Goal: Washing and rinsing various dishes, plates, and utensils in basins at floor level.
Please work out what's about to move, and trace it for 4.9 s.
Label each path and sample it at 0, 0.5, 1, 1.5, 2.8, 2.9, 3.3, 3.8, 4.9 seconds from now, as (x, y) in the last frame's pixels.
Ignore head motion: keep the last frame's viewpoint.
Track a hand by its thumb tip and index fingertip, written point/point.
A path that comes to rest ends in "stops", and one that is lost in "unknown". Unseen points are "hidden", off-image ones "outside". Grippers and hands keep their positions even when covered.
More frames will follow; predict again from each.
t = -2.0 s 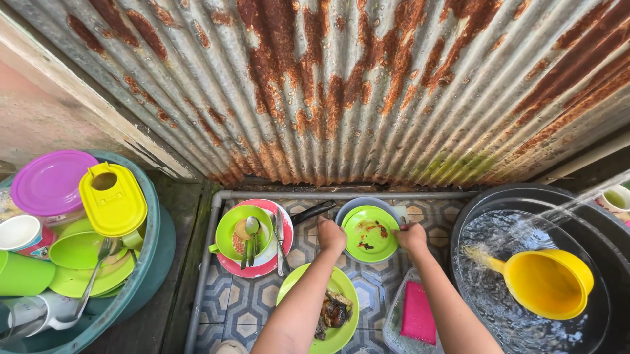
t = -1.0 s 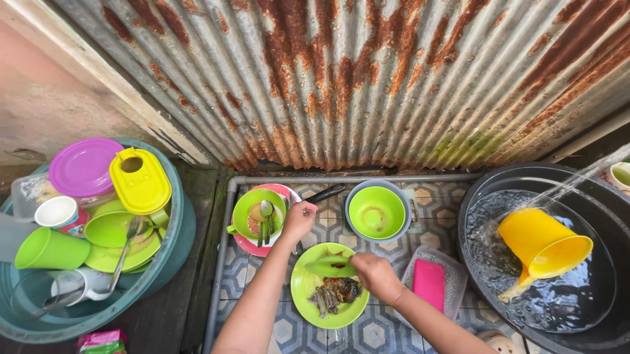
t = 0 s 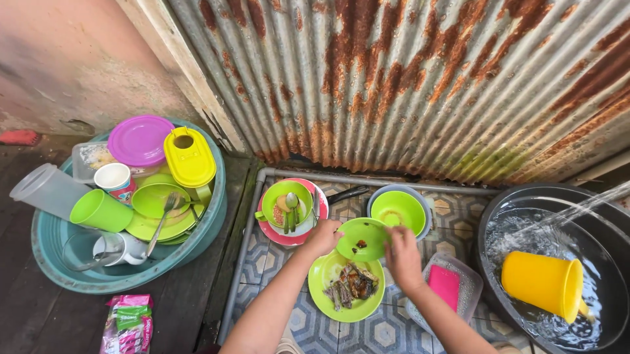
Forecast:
small green saucer: (362, 240) (364, 244) (379, 227) (409, 217) (380, 210) stops
yellow-green pitcher: (200, 188) (200, 188) (200, 188) (200, 188) (176, 178) (172, 178) (215, 145) (442, 206) (440, 224)
yellow pitcher lid: (189, 156) (189, 156) (189, 156) (189, 156) (166, 138) (163, 133) (238, 105) (455, 181) (444, 203)
left hand: (343, 233)/(340, 230) (345, 237)/(344, 237) (358, 230)/(358, 222) (289, 175)/(281, 160) (157, 147)/(170, 157) (163, 145)/(181, 160) (193, 133)/(203, 143) (337, 150)/(332, 158) (440, 262)/(430, 241)
right hand: (389, 243)/(389, 232) (356, 278)/(348, 255) (414, 229)/(405, 232) (424, 230)/(442, 228) (176, 181)/(171, 128) (171, 178)/(170, 123) (242, 158)/(245, 91) (437, 219)/(465, 173) (424, 237)/(444, 199)

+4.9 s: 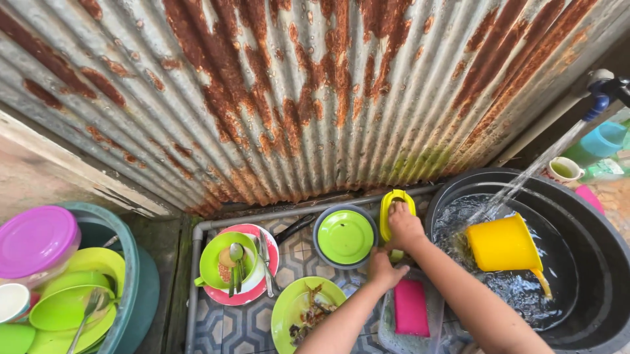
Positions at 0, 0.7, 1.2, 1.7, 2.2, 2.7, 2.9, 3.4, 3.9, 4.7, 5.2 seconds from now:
yellow-green pitcher: (396, 236) (376, 225) (392, 218) stops
yellow pitcher lid: (396, 210) (386, 204) (336, 212) (241, 260) (237, 265) stops
green plastic mug: (15, 339) (15, 339) (15, 339) (15, 339) (15, 339) (15, 339) (15, 339) (15, 339) (15, 339) (13, 327) outside
printed paper cup: (12, 303) (12, 303) (12, 303) (12, 303) (12, 303) (12, 303) (12, 303) (12, 303) (12, 303) (19, 299) (57, 300)
left hand: (408, 270)/(394, 249) (384, 250)/(368, 227) (322, 239)/(320, 234) (230, 245)/(202, 262) (236, 246)/(197, 251) (273, 221)/(255, 205) (275, 220)/(261, 200) (181, 254)/(169, 234) (2, 298)/outside (32, 323)/outside (17, 333)/outside
right hand: (386, 250)/(395, 205) (379, 216)/(387, 194) (336, 247)/(337, 201) (262, 287)/(232, 253) (404, 210)/(415, 198) (402, 221)/(402, 220) (392, 222)/(396, 220) (325, 300)/(323, 290) (144, 283)/(146, 278) (64, 323)/(28, 318) (112, 325)/(81, 317)

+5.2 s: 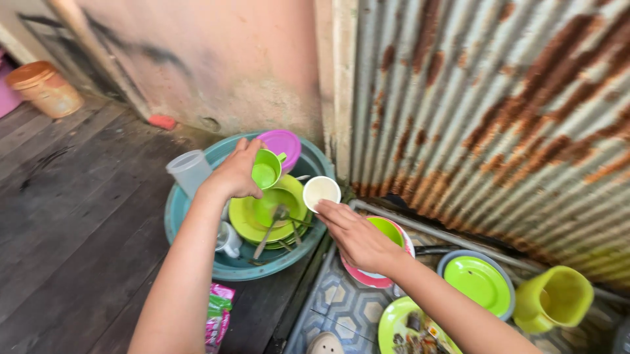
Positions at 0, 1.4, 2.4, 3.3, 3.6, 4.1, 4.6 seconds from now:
green plastic mug: (265, 169) (496, 346) (503, 353) hidden hidden hidden hidden
printed paper cup: (321, 194) (533, 330) (542, 341) stops
clear glass with spoon: (222, 237) (222, 237) (222, 237) (222, 237) (191, 246) (188, 237) (183, 223)
white mug: (228, 241) (228, 241) (228, 241) (228, 241) (228, 241) (210, 242) (209, 246)
left hand: (259, 199)/(262, 148) outside/(487, 321) outside/(491, 329) (253, 195)/(236, 186) (198, 240)/(179, 214) (188, 260)/(193, 220) (186, 243)/(185, 207)
right hand: (333, 233)/(319, 214) outside/(516, 341) outside (326, 233)/(323, 222) (268, 234)/(269, 224) (220, 260)/(225, 263) (215, 245)/(218, 251)

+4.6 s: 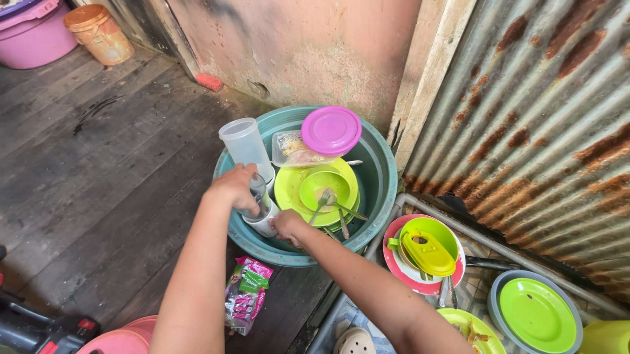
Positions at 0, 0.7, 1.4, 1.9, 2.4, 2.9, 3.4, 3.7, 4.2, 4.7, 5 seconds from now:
clear glass with spoon: (255, 195) (478, 202) (550, 315) (560, 331) (575, 335) (608, 306) (574, 304) (582, 313) (566, 306) stops
white mug: (263, 219) (449, 219) outside (628, 325) (594, 318) (578, 323) (584, 326) (602, 334) (595, 329) stops
left hand: (253, 215)/(254, 177) (451, 238)/(457, 156) (536, 346)/(564, 302) outside/(577, 315) outside/(589, 324) (609, 334)/(618, 287) (577, 326)/(578, 282) (577, 332)/(594, 280) (477, 248)/(478, 214) (369, 148)/(357, 131) (258, 154)/(229, 120)
right hand: (268, 219)/(270, 226) (468, 235)/(467, 249) outside (623, 340)/(622, 345) (588, 329)/(581, 334) (560, 327)/(552, 330) (552, 328)/(546, 327) (558, 326)/(553, 319) (482, 324)/(477, 321) (471, 251)/(462, 247) (374, 190)/(372, 187)

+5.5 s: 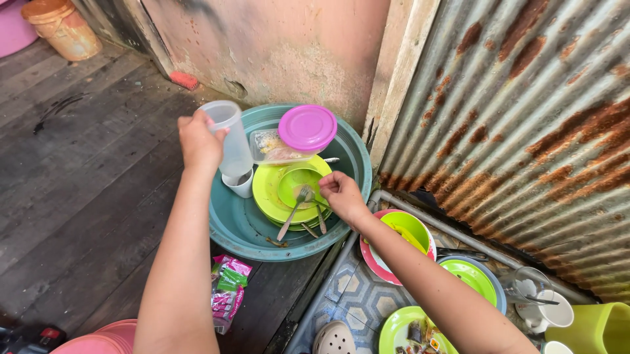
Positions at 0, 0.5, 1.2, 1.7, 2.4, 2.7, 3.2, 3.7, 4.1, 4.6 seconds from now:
tall translucent tumbler: (227, 138) (450, 195) (520, 344) stops
round container with purple lid: (307, 129) (307, 129) (307, 129) (307, 129) (293, 128) (330, 124) (458, 268) (465, 291) (462, 286) (462, 286)
left hand: (225, 132)/(208, 125) (455, 208)/(452, 184) (518, 280)/(520, 264) (452, 234)/(451, 220) (279, 138)/(277, 140) (302, 129)/(306, 121) (438, 236)/(431, 214) (414, 213)/(409, 204) (261, 148)/(247, 144) (249, 155)/(244, 156)
right hand: (321, 191)/(320, 186) (462, 218)/(478, 201) outside (507, 338)/(538, 328) (313, 152)/(325, 136) (351, 139)/(349, 141) (482, 295)/(479, 294) (485, 306)/(528, 291) (367, 198)/(366, 194) (318, 178)/(318, 174)

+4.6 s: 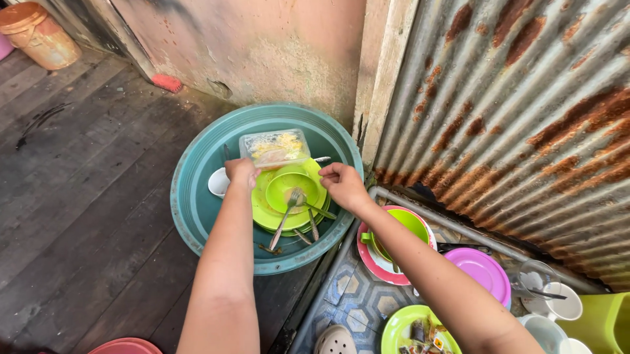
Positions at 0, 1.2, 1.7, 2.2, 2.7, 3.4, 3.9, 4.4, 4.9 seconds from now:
clear rectangular food container: (275, 149) outside outside outside (426, 340) outside (453, 334) (435, 339) outside
clear rectangular lid: (275, 147) outside outside outside (523, 276) (517, 289) stops
left hand: (247, 157)/(241, 159) (454, 313)/(471, 329) (439, 325)/(455, 326) (427, 349)/(446, 318) (400, 334)/(416, 304) outside (437, 334)/(446, 296) (429, 336)/(444, 304) outside/(483, 339)
right hand: (322, 180)/(321, 175) outside/(485, 309) outside/(464, 312) outside/(463, 317) (543, 294)/(552, 280) (522, 307)/(545, 290) (515, 321)/(512, 312) outside/(444, 344) outside

